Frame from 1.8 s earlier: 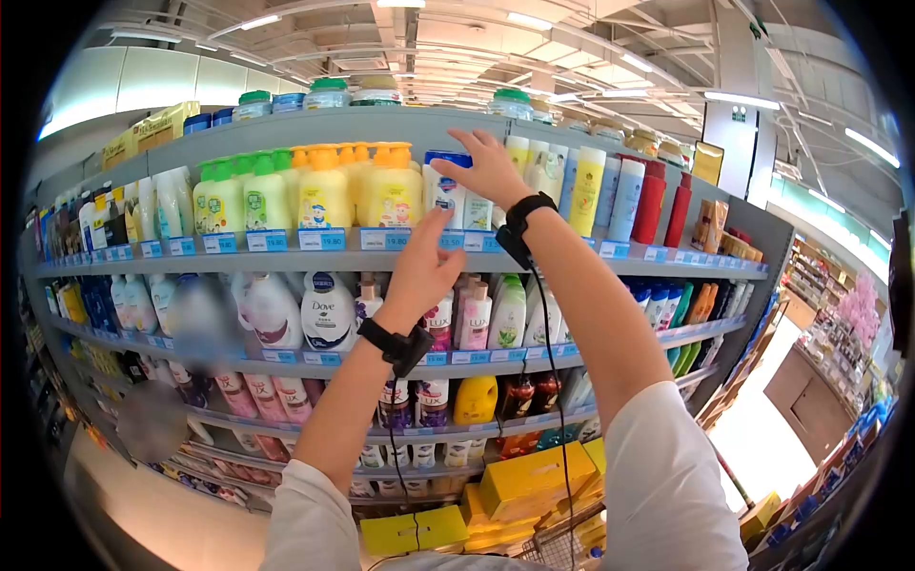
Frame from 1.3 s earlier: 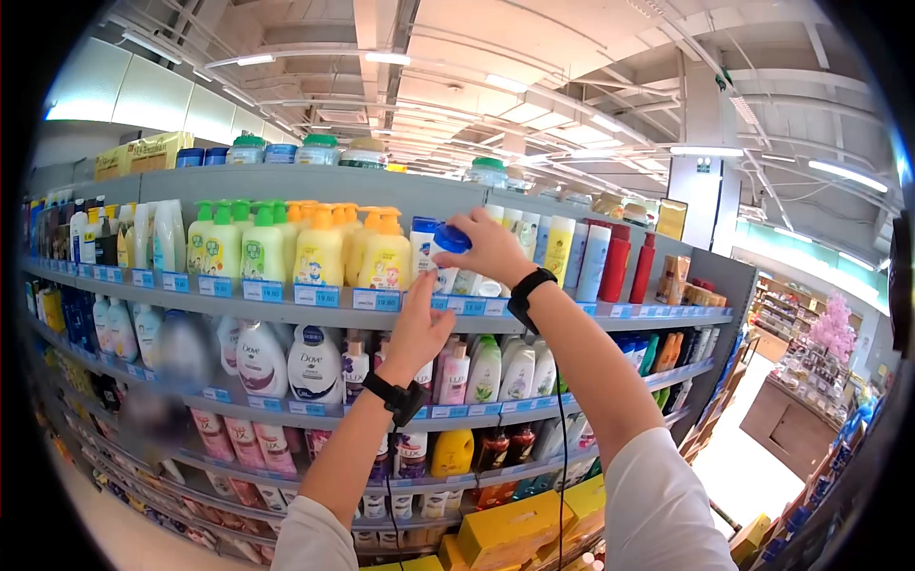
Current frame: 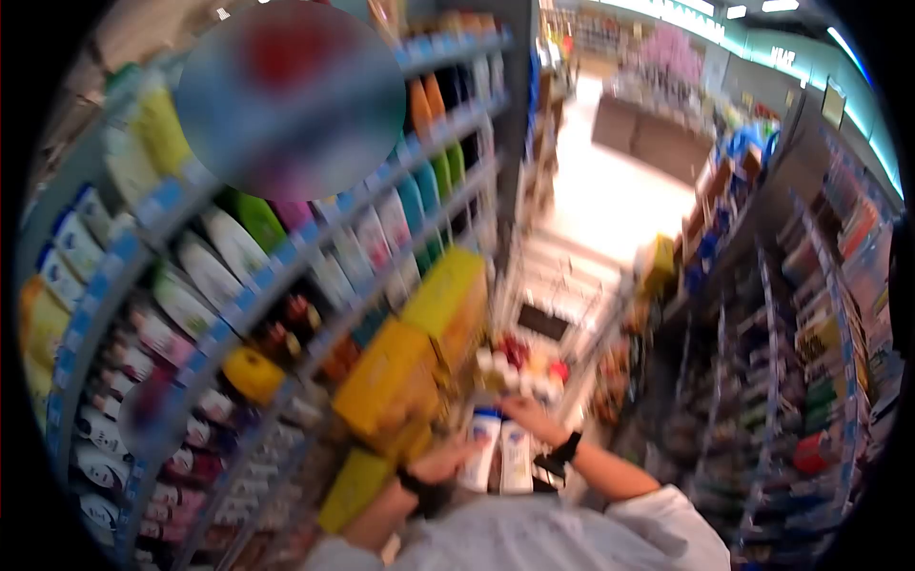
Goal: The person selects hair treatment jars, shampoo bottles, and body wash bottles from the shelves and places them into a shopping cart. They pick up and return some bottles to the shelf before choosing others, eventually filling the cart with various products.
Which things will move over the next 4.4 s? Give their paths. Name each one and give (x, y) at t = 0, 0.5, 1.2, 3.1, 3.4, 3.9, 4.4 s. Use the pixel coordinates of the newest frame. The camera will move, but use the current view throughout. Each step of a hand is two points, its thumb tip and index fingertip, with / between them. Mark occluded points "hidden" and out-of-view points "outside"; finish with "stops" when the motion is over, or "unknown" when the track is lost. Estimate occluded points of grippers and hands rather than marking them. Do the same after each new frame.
white body wash bottle with blue cap: (480, 448) (487, 409) (473, 384) (480, 385) stops
white body wash bottle with blue cap: (516, 454) (580, 444) (486, 386) (497, 385) stops
left hand: (482, 436)/(492, 434) (489, 393)/(488, 395) (472, 385)/(471, 377) (224, 475)/(225, 465) (127, 489)/(124, 478) (70, 386)/(54, 358) (77, 379)/(52, 349)
right hand: (499, 398)/(492, 402) (582, 412)/(573, 411) (485, 388)/(486, 379) (504, 394)/(507, 393) (375, 324)/(366, 321) unknown

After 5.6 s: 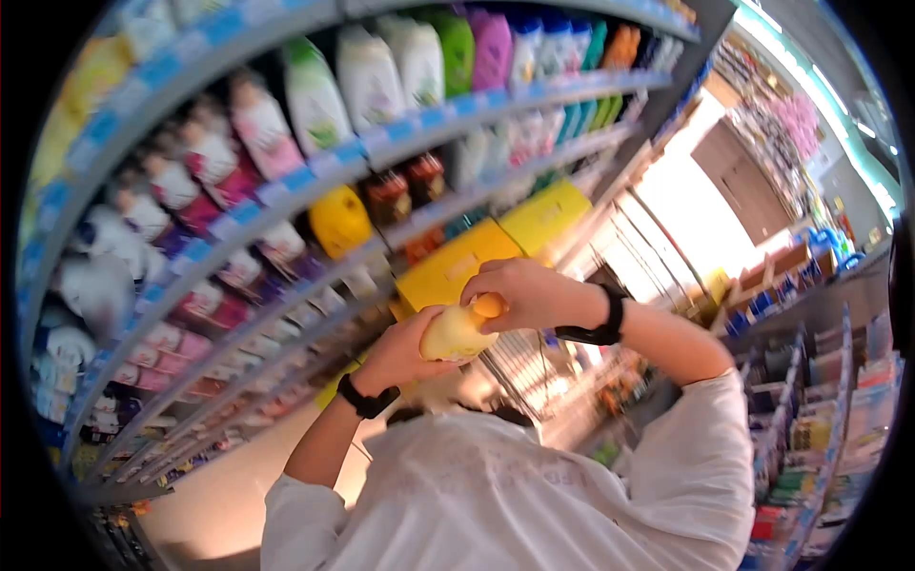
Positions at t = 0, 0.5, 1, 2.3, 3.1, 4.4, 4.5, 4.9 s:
yellow pump bottle with pink label: (457, 330) (537, 395) (548, 380) (569, 428) stops
metal wire shopping cart: (586, 321) (586, 321) (586, 321) (586, 321) (582, 319) (591, 356) (592, 361) (592, 371)
left hand: (456, 356)/(447, 301) (527, 385)/(530, 364) (519, 390)/(518, 389) (400, 355)/(401, 347) (178, 490)/(179, 487) (257, 492)/(259, 491) (257, 483)/(260, 481) (270, 468)/(272, 465)
right hand: (488, 321)/(470, 296) (556, 380)/(558, 370) (555, 371)/(555, 365) (572, 447)/(571, 446) (520, 419)/(527, 408) (550, 460)/(563, 448) (566, 461)/(581, 453) (562, 469)/(568, 460)

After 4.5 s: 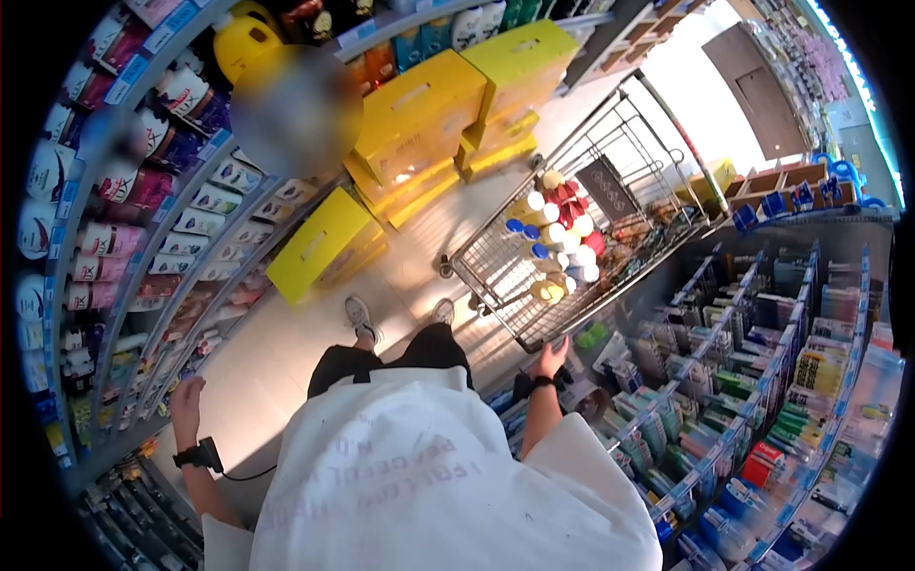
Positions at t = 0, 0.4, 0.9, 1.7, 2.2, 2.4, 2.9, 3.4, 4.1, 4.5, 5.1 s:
yellow pump bottle with blue label: hidden hidden hidden hidden hidden (175, 243) (460, 320) (526, 289) stops
left hand: (193, 380)/(197, 377) (200, 358)/(204, 355) (96, 318)/(98, 305) unknown
right hand: (546, 340)/(563, 333) (542, 350)/(550, 340) (627, 222)/(618, 217) unknown

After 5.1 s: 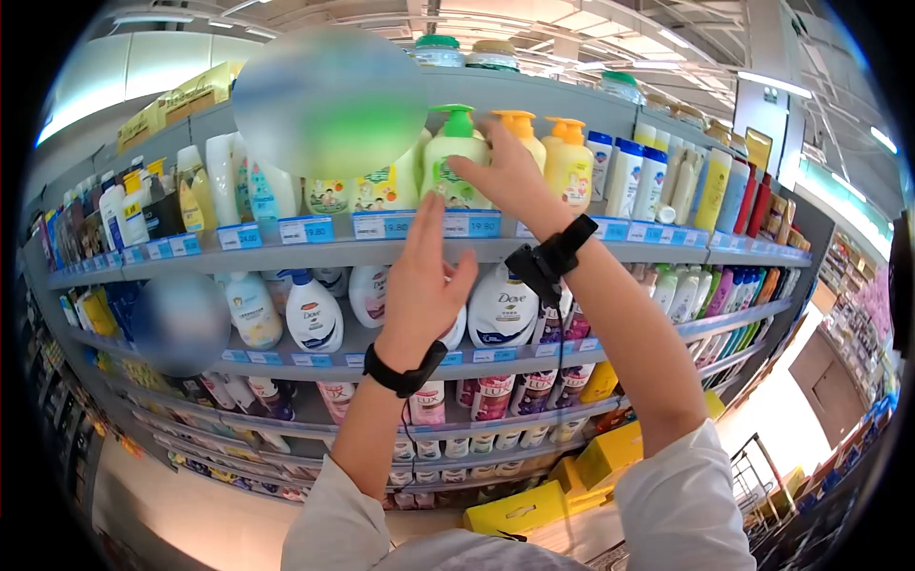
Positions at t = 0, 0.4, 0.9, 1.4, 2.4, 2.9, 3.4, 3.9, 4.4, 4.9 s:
green pump bottle with green label: (456, 161) (458, 161) (546, 285) (616, 559) (633, 560) stops
green pump bottle with yellow label: (383, 183) (383, 183) (383, 183) (383, 183) (383, 183) (383, 183) (383, 183) (383, 183) (380, 161) (435, 154)
left hand: (468, 252)/(440, 194) (468, 254)/(434, 195) (539, 346)/(498, 276) (611, 568)/(617, 546) outside (598, 566)/(599, 561) (522, 490)/(525, 487) (432, 349)/(442, 324) (373, 214)/(350, 183) (421, 246)/(366, 167)
right hand: (456, 158)/(487, 116) (452, 183)/(475, 128) (555, 328)/(577, 245) (645, 562)/(651, 546) (643, 559)/(641, 559) outside outside (629, 335)/(619, 321) (368, 178)/(402, 134) (415, 193)/(454, 103)

